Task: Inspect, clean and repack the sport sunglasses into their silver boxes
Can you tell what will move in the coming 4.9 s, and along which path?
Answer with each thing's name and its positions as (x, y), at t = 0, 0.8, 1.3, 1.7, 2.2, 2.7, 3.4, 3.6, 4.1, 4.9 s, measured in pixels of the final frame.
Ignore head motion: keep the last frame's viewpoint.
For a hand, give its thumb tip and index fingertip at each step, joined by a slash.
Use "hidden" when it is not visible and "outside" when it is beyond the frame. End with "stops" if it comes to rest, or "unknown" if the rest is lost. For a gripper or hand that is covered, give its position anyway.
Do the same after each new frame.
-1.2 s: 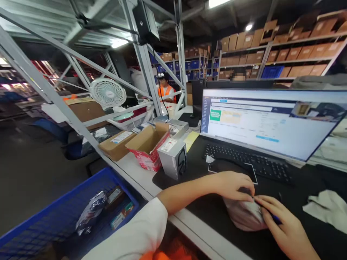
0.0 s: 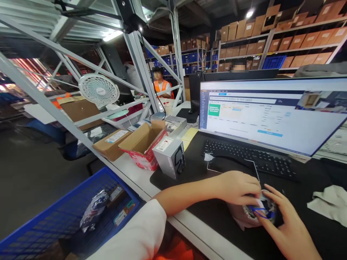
gray drawstring pouch with blue cord: (247, 214) (247, 214) (238, 219) (249, 219) (253, 219) (281, 210) (275, 198) (263, 188) (242, 153) (258, 167)
translucent white protective sleeve: hidden (266, 201) (263, 204) (270, 213) (272, 210) (294, 209) (325, 206) (324, 205) (322, 201) (314, 200)
left hand: (263, 207)/(256, 201) (262, 201)/(256, 195) (261, 201)/(259, 200) (270, 215)/(262, 207) (270, 208)/(269, 200) (272, 233)/(276, 185) (256, 202)/(264, 182) (246, 181)/(255, 183) (237, 159)/(234, 160) (262, 180)/(254, 161)
right hand: (258, 209)/(262, 194) (258, 209)/(261, 191) (256, 212)/(255, 194) (263, 209)/(257, 194) (266, 210)/(259, 206) unknown

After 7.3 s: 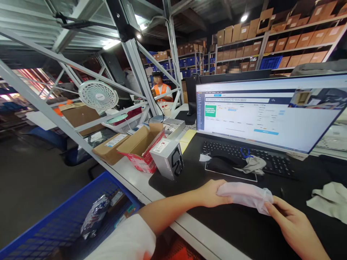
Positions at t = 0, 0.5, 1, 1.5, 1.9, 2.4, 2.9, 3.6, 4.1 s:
translucent white protective sleeve: (245, 195) (240, 187) (247, 190) (247, 190) (247, 188) (240, 184) (251, 194) (243, 166) (243, 165)
red sport sunglasses: hidden hidden hidden hidden hidden (280, 187) (283, 188) (300, 187) (277, 195)
left hand: (234, 203)/(228, 194) (229, 191)/(233, 186) (226, 188)/(231, 185) (226, 184)/(230, 183) (223, 178)/(224, 182) (220, 178)/(225, 177) (246, 197)/(243, 191) (246, 170)/(234, 170) (270, 210)/(268, 189)
right hand: (264, 204)/(261, 203) (268, 193)/(269, 201) (274, 195)/(273, 203) (277, 194)/(274, 203) (273, 198)/(272, 202) (302, 193)/(298, 193) (326, 198)/(320, 197) outside/(336, 198) (306, 202)/(298, 197)

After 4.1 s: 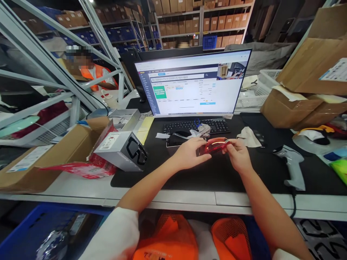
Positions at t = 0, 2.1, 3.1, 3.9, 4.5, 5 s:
red sport sunglasses: (214, 147) (217, 142) (185, 133) (179, 130) (185, 135) (184, 139)
off-white cleaning cloth: (249, 136) (249, 136) hidden (184, 131) (197, 141) (199, 143)
left hand: (210, 157)/(209, 145) (204, 159)/(208, 151) (174, 131)/(169, 111) (179, 133)/(179, 115) (179, 135)/(179, 124) (182, 139)/(182, 129)

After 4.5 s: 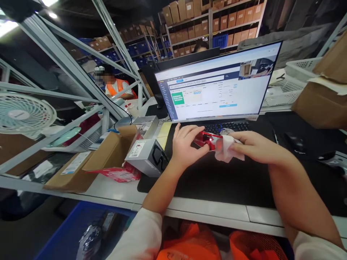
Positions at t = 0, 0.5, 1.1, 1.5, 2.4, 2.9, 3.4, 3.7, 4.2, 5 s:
red sport sunglasses: (211, 142) (211, 146) (215, 148) (213, 140) (216, 132) (216, 134) (171, 129) (199, 143) (209, 138) (211, 131)
off-white cleaning cloth: (227, 148) (229, 150) (231, 152) (235, 147) (217, 140) (226, 140) (232, 142) (236, 144) (227, 132) (223, 147)
left hand: (205, 142)/(205, 130) (209, 146)/(210, 135) (216, 151)/(215, 140) (203, 142)/(201, 130) (207, 140)/(201, 133) (209, 142)/(201, 135) (173, 131)/(179, 118) (200, 147)/(212, 139) (206, 142)/(214, 136) (210, 139)/(210, 127)
right hand: (224, 146)/(226, 151) (225, 151)/(227, 154) (226, 152)/(227, 158) (233, 139)/(237, 147) (213, 137)/(212, 141) (221, 137)/(222, 133) unknown

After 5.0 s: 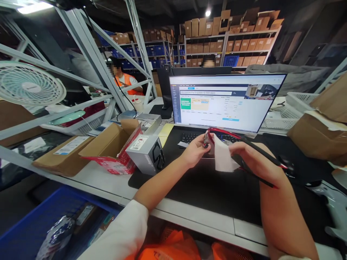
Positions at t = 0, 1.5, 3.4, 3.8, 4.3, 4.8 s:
red sport sunglasses: (215, 139) (217, 149) (196, 152) (208, 163) (205, 162) (204, 160)
off-white cleaning cloth: (224, 155) (220, 166) (212, 153) (222, 150) (218, 158) (215, 156)
left hand: (213, 146)/(214, 135) (219, 161)/(223, 148) (205, 151)/(195, 139) (216, 162)/(207, 156) (213, 161)/(205, 154) (211, 156)/(204, 151)
right hand: (239, 143)/(230, 149) (213, 155)/(212, 158) (210, 141)/(201, 141) (219, 140)/(217, 145) (210, 148)/(211, 151) (208, 148)/(208, 150)

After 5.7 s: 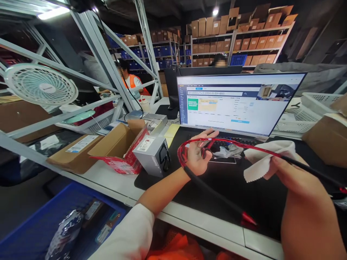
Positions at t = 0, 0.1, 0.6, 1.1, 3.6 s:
red sport sunglasses: (190, 150) (190, 151) (217, 165) (220, 167) (204, 136)
off-white cleaning cloth: (267, 159) (254, 162) (237, 153) (236, 151) hidden
left hand: (213, 154)/(213, 138) (213, 155)/(213, 139) (230, 166)/(220, 153) (232, 168)/(221, 156) (210, 139)/(202, 129)
right hand: (268, 156)/(268, 174) (259, 159)/(257, 175) (230, 144)/(233, 158) (228, 148)/(230, 156) unknown

